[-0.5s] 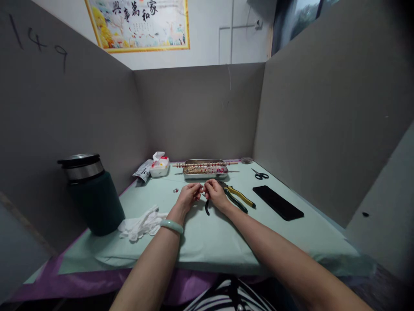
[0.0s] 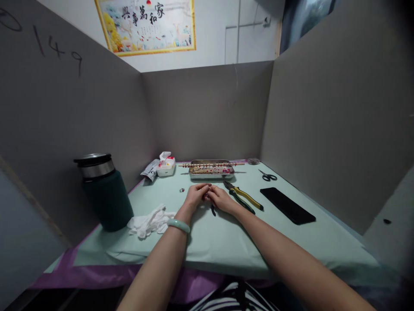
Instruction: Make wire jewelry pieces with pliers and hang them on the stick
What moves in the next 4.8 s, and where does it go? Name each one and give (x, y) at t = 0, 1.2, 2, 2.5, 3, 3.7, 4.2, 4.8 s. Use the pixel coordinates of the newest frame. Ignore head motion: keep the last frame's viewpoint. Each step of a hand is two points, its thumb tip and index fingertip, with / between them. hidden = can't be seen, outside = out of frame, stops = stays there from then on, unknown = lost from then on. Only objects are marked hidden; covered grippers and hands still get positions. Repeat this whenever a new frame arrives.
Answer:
yellow and green handled pliers: (241, 195) (241, 195) (236, 193) (232, 188) (223, 195) (222, 196) (220, 199) (220, 199)
left hand: (210, 186)/(211, 186) (207, 181)/(211, 179) (204, 183)/(207, 182) (206, 184)/(208, 186) (201, 182)/(203, 184) (206, 188)/(207, 191) stops
right hand: (207, 192)/(207, 196) (205, 205)/(206, 205) (230, 195)/(237, 190) (230, 185)/(228, 191) (223, 202)/(217, 197) (222, 203)/(220, 199) (223, 205)/(216, 201) (222, 207)/(217, 203)

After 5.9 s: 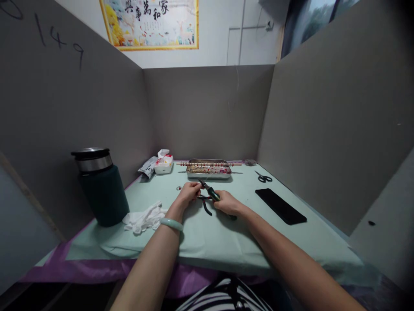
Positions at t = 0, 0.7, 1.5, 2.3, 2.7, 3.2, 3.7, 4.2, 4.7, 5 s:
yellow and green handled pliers: (213, 194) (216, 192) (229, 193) (239, 198) stops
small wire jewelry piece: (201, 186) hidden hidden hidden (204, 189) (210, 188) stops
left hand: (203, 185)/(204, 189) (206, 188)/(208, 191) (203, 183)/(202, 185) (203, 179)/(203, 181) (206, 184)/(206, 186) (203, 191)/(203, 180) (205, 192)/(206, 184) (201, 195)/(205, 183) (198, 193)/(198, 190) (197, 192)/(197, 189)
right hand: (217, 206)/(214, 203) (221, 204)/(218, 201) (224, 199)/(232, 195) (200, 198)/(202, 204) (205, 190)/(206, 197) (212, 186)/(210, 190) stops

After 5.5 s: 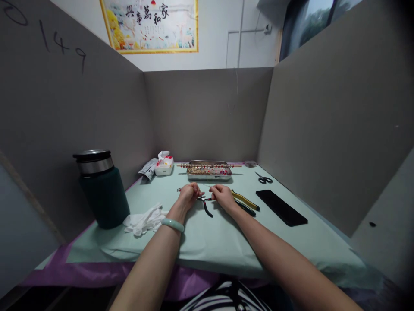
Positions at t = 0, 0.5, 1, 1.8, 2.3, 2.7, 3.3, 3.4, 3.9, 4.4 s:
left hand: (198, 192)/(195, 191) (197, 192)/(195, 190) (206, 188)/(208, 184) (208, 189)/(212, 189) (208, 192)/(206, 192) (208, 188)/(205, 188) (209, 188)/(210, 192) (210, 189)/(211, 193) (211, 195)/(212, 200) (215, 193)/(214, 200)
right hand: (211, 188)/(209, 192) (213, 184)/(211, 188) (209, 186)/(208, 191) (205, 194)/(203, 200) (205, 196)/(203, 202) (205, 194)/(206, 199) (210, 186)/(208, 187) (211, 186)/(209, 187) (212, 187)/(208, 190) (211, 186)/(214, 190)

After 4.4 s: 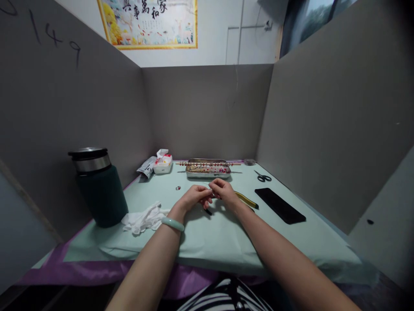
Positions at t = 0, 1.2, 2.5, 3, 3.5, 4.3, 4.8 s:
left hand: (214, 191)/(213, 198) (207, 183)/(209, 185) (208, 184)/(207, 187) (211, 191)/(209, 190) (208, 187)/(204, 187) (207, 184)/(206, 185) (204, 181)/(203, 183)
right hand: (210, 184)/(213, 188) (205, 193)/(207, 193) (208, 187)/(210, 187) (210, 187)/(210, 186) (209, 185)/(212, 185) (207, 188)/(208, 190) (212, 187)/(211, 190)

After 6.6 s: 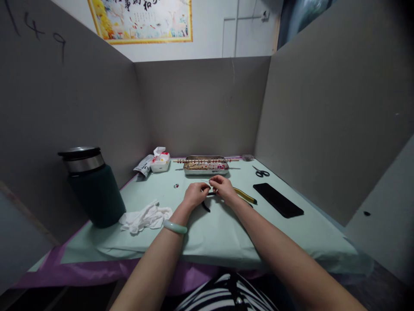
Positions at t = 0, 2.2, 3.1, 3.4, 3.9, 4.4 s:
small black handled pliers: (206, 203) (206, 203) (206, 203) (206, 198) (210, 198) (216, 176)
left hand: (208, 189)/(211, 190) (206, 197)/(208, 197) (206, 188)/(208, 190) (202, 192)/(203, 192) (199, 185)/(199, 186) (205, 181)/(206, 184)

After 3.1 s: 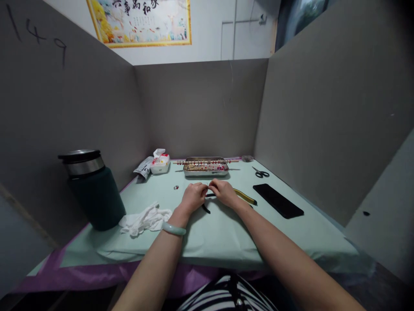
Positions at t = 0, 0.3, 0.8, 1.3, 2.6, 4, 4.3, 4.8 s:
small black handled pliers: (206, 202) (206, 200) (210, 199) (215, 177) (215, 180) (211, 184) stops
small wire jewelry piece: (208, 187) hidden hidden hidden (208, 183) (205, 181) stops
left hand: (205, 190)/(208, 191) (202, 193)/(203, 194) (198, 187)/(199, 187) (205, 182)/(206, 186) (204, 183)/(209, 184) (203, 184)/(207, 181) stops
right hand: (210, 186)/(210, 187) (212, 193)/(213, 191) (218, 194)/(213, 195) (223, 177)/(219, 174) (215, 179)/(215, 187) (211, 186)/(213, 191) stops

